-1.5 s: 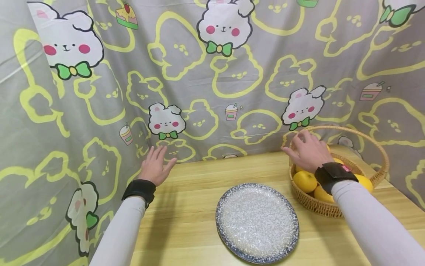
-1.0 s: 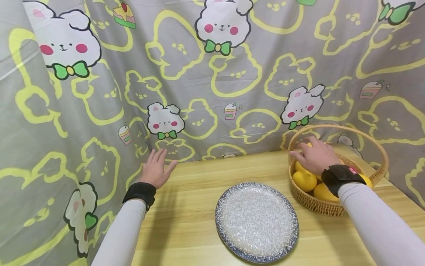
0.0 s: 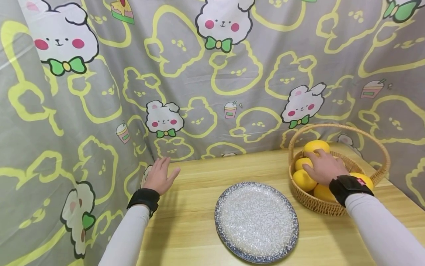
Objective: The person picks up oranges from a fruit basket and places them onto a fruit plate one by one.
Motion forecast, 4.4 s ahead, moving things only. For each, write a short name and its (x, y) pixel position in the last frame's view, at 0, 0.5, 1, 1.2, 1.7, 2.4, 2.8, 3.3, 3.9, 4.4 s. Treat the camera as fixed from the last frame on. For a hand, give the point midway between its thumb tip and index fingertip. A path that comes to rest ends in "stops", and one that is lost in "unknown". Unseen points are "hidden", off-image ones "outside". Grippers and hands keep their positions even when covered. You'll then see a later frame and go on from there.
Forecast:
left hand: (178, 164) (181, 168) (186, 173) (188, 174) (194, 178) (205, 187) (212, 194) (218, 199) (225, 202) (226, 201)

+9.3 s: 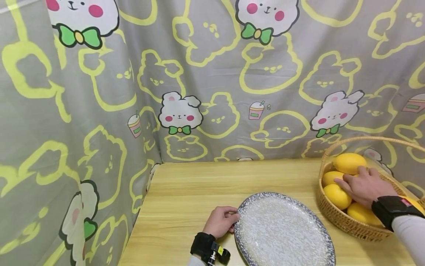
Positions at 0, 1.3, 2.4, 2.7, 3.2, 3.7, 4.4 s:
yellow-orange citrus fruit: (358, 181) (379, 177) (346, 178) (333, 182) (316, 196) (313, 202) (308, 211)
right hand: (347, 183) (367, 181) (334, 184) (322, 187) (305, 200) (300, 208) (299, 217)

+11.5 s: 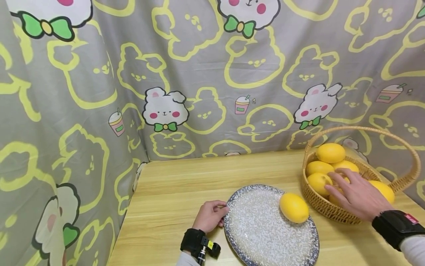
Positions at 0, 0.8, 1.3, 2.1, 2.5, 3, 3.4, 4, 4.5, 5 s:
yellow-orange citrus fruit: (376, 194) (376, 194) (376, 194) (372, 193) (372, 193) (372, 193) (372, 194) (372, 193) (367, 193) (354, 192)
right hand: (332, 182) (349, 180) (357, 183) (360, 187) (360, 187) (360, 187) (360, 187) (360, 188) (354, 187) (339, 187)

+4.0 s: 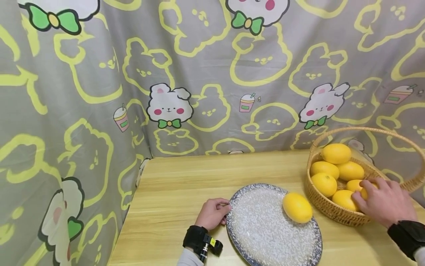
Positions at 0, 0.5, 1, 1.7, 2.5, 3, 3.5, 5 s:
yellow-orange citrus fruit: (378, 196) (373, 195) (360, 194) (328, 190) (300, 192) (292, 194) (287, 194) (278, 197)
right hand: (365, 190) (359, 189) (344, 188) (316, 185) (288, 189) (280, 193) (276, 193) (268, 198)

